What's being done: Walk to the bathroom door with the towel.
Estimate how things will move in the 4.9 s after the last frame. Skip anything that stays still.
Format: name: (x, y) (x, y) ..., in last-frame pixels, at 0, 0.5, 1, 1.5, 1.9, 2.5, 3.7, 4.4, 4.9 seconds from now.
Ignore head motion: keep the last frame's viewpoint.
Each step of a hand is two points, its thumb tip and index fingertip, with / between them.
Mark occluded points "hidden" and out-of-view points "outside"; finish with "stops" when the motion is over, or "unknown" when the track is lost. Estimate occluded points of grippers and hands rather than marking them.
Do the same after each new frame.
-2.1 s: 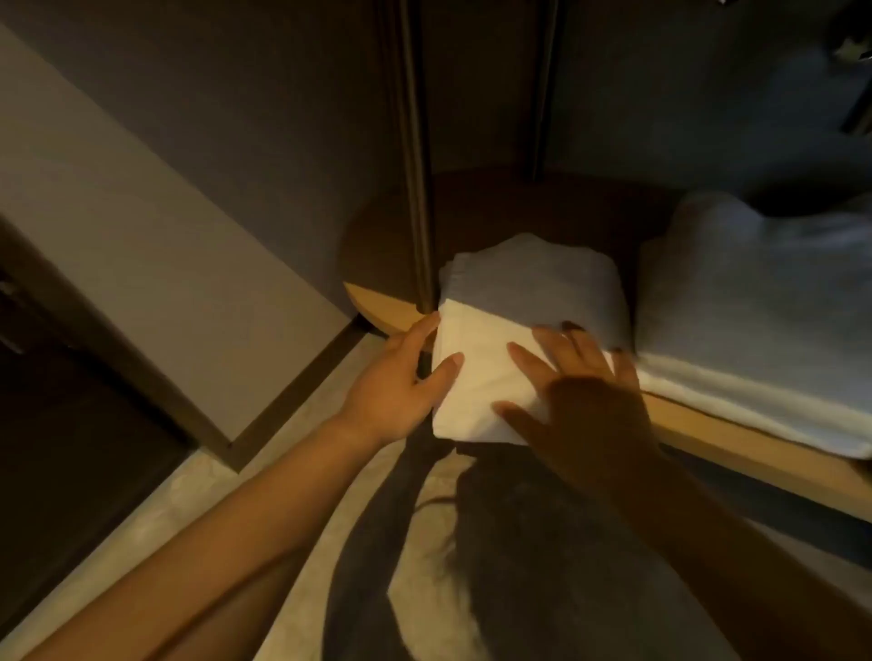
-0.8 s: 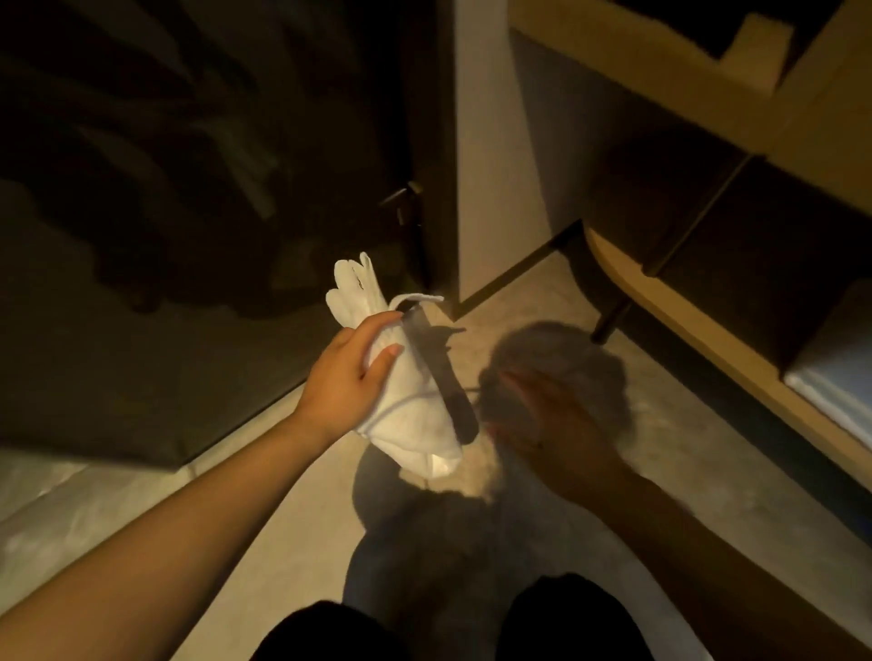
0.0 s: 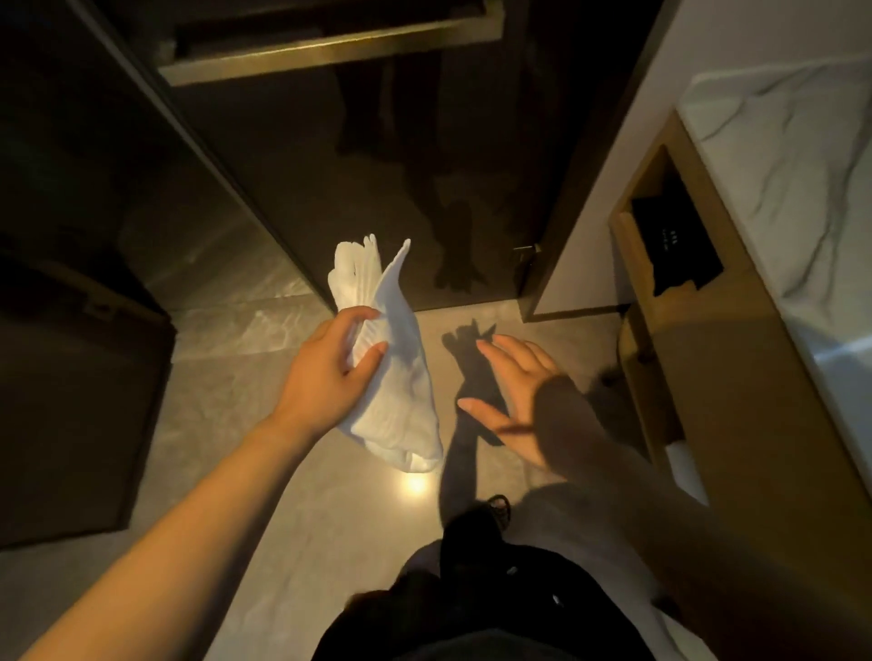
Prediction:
white towel: (391, 365) outside outside outside outside outside (15, 386) (284, 385) (291, 400)
left hand: (387, 339)/(380, 312) (181, 646)/(174, 601) outside outside outside outside (22, 387)/(21, 371) (284, 381)/(282, 372) (274, 407)/(269, 395)
right hand: (462, 400)/(479, 333) outside/(311, 558) outside outside outside outside (72, 407)/(100, 370) (299, 386)/(307, 366) (300, 407)/(307, 384)

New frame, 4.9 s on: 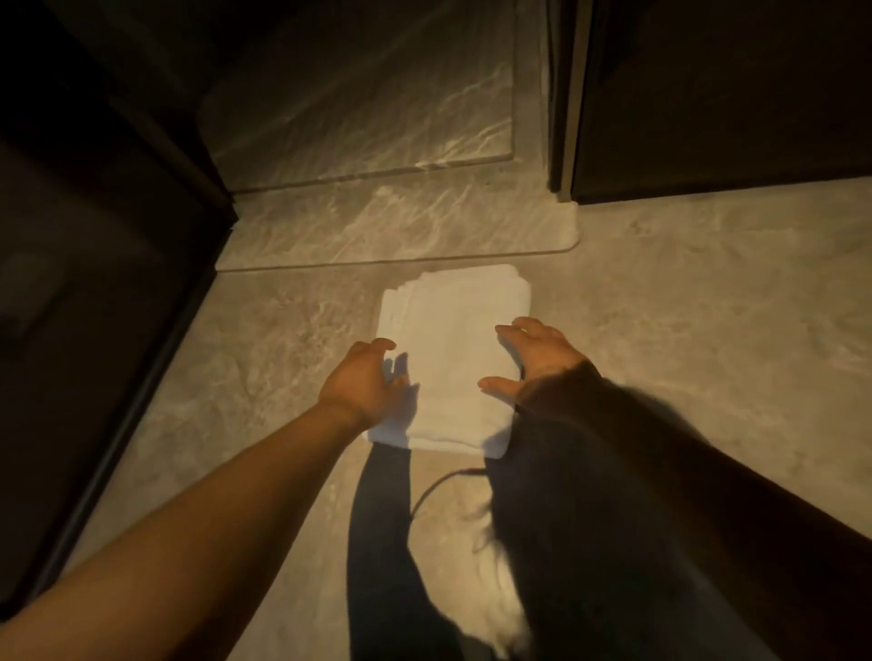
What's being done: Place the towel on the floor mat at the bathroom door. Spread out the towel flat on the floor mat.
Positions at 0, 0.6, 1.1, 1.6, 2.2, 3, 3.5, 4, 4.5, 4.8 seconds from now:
white towel: (450, 357) (430, 382) (421, 397) (370, 383) (345, 385) (356, 387) (339, 399) (419, 379) (419, 375) (424, 400)
left hand: (403, 371)/(391, 339) (330, 397)/(327, 369) (359, 427)/(350, 404) (318, 417)/(310, 388) (295, 427)/(282, 390) (319, 441)/(292, 442) (314, 364)/(313, 356) (457, 429)/(457, 389) (352, 445)/(353, 412) (329, 399)/(319, 382)
right hand: (479, 379)/(499, 321) (436, 435)/(453, 376) (430, 439)/(453, 382) (373, 427)/(398, 384) (430, 465)/(450, 410) (439, 470)/(453, 417) (467, 473)/(487, 417) (553, 443)/(593, 386) (468, 427)/(477, 380) (470, 459)/(479, 410)

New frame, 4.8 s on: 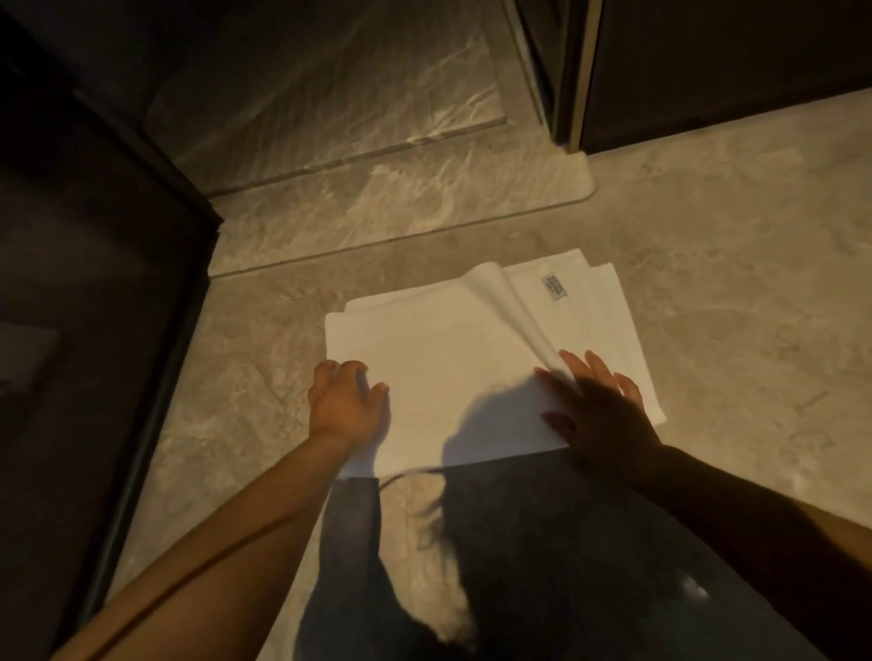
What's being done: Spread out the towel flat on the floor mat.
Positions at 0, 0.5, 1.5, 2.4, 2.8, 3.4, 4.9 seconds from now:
white towel: (477, 365) (476, 389) (418, 416) (442, 453) (436, 421) (393, 383) (422, 389)
left hand: (377, 382)/(360, 367) (376, 427)/(341, 389) (399, 461)/(376, 416) (377, 374)/(373, 358) (388, 396)/(375, 364) (330, 444)/(307, 427) (601, 422)/(585, 398)
right hand: (543, 412)/(540, 363) (529, 413)/(527, 359) (462, 424)/(449, 379) (483, 438)/(476, 381) (472, 391)/(463, 340) (437, 437)/(418, 389) (666, 427)/(668, 355)

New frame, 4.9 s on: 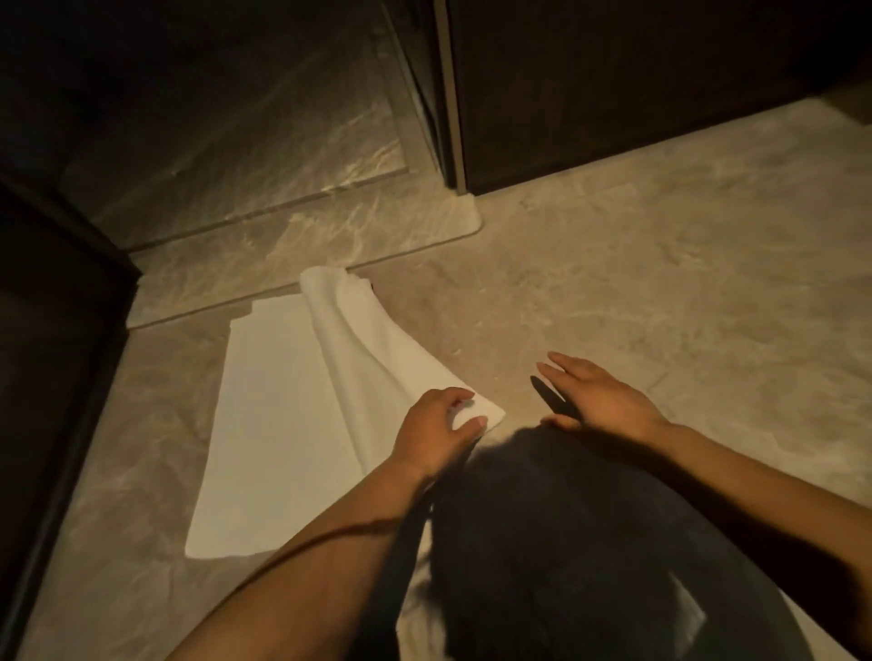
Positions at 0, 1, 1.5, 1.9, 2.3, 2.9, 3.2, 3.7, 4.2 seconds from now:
white towel: (327, 409) (326, 411) (390, 392) (391, 395) (402, 404) (405, 409) (404, 427) (403, 434) (397, 420)
left hand: (485, 419)/(475, 401) (360, 474)/(338, 437) (358, 466)/(337, 428) (395, 458)/(369, 421) (371, 470)/(359, 420) (393, 479)/(373, 421) (361, 490)/(370, 432) (369, 480)/(361, 426) (378, 441)/(360, 408)
right hand: (537, 416)/(537, 357) (432, 390)/(436, 352) (527, 417)/(537, 376) (482, 409)/(481, 362) (472, 440)/(478, 402) (468, 432)/(466, 389) (448, 404)/(451, 373) (450, 458)/(449, 399) (433, 419)/(428, 374)

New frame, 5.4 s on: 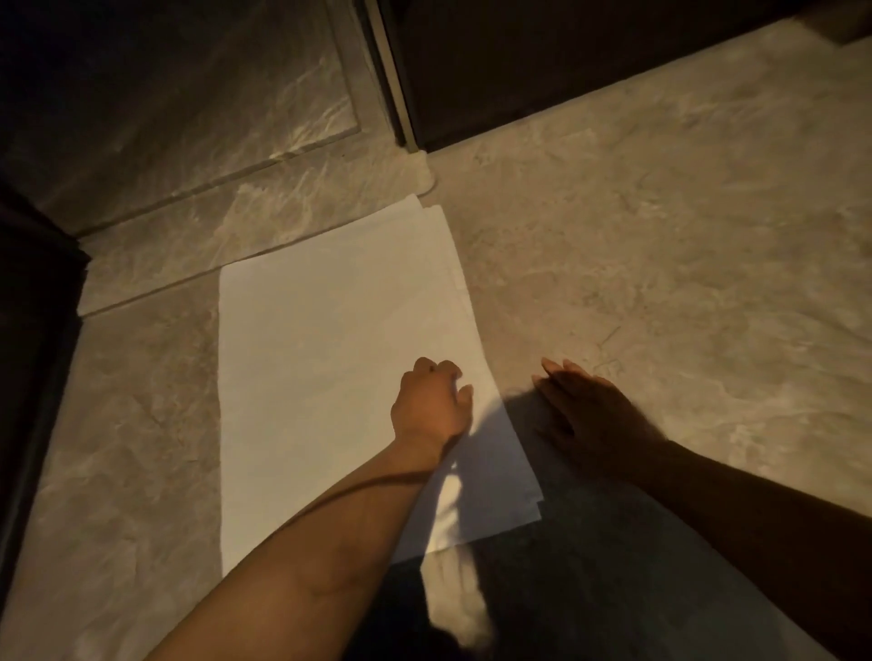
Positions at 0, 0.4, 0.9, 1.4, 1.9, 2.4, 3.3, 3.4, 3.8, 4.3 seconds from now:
white towel: (357, 388) (361, 384) (359, 381) (353, 398) (346, 413) (332, 411) (303, 415) (302, 414) (316, 411) (332, 405)
left hand: (467, 383)/(455, 371) (503, 384)/(466, 372) (465, 381)/(459, 379) (232, 381)/(247, 361) (226, 433)/(207, 411) (216, 424)/(215, 398) (218, 490)/(208, 441) (216, 493)/(207, 442) (216, 457)/(218, 432) (287, 432)/(273, 428)
right hand: (535, 419)/(535, 369) (539, 424)/(539, 368) (528, 418)/(526, 357) (403, 392)/(395, 332) (332, 429)/(349, 387) (336, 429)/(348, 383) (311, 445)/(318, 395) (319, 444)/(327, 395) (356, 397)/(354, 346) (357, 440)/(348, 393)

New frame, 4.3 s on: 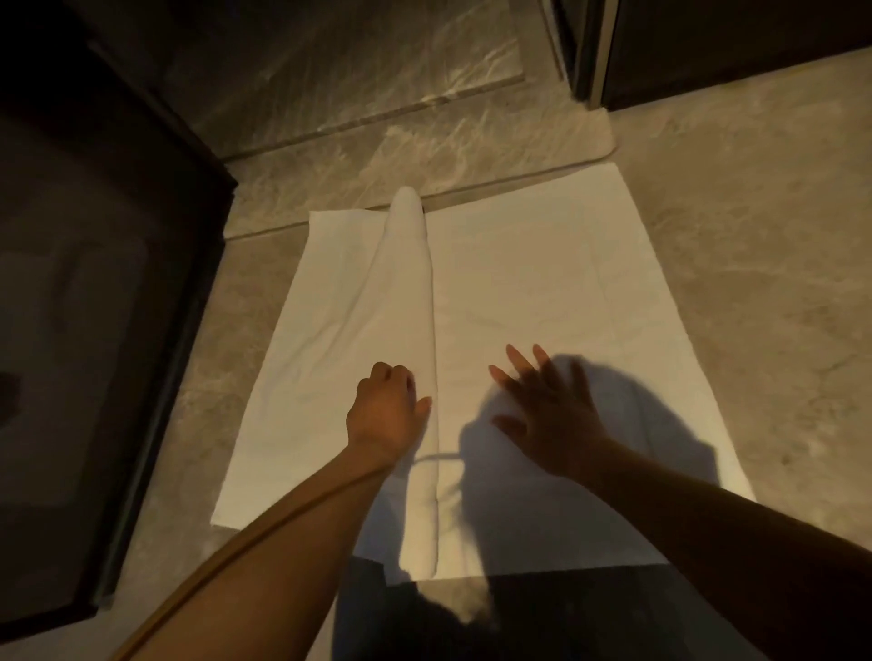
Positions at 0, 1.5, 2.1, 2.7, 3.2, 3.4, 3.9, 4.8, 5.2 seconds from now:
white towel: (470, 375) (524, 382) (502, 386) (478, 382) (467, 381) (455, 379) (459, 380) (430, 353) (427, 351)
left hand: (426, 394)/(408, 386) (440, 405)/(401, 364) (387, 364)/(382, 336) (393, 391)/(386, 341) (353, 406)/(341, 351) (341, 406)/(326, 353) (354, 427)/(345, 359) (330, 399)/(323, 335) (325, 398)/(317, 335)
right hand: (496, 418)/(492, 366) (519, 398)/(521, 347) (474, 378)/(467, 331) (439, 384)/(448, 333) (403, 396)/(410, 349) (396, 394)/(402, 346) (419, 396)/(434, 344) (391, 370)/(406, 322) (386, 369)/(402, 321)

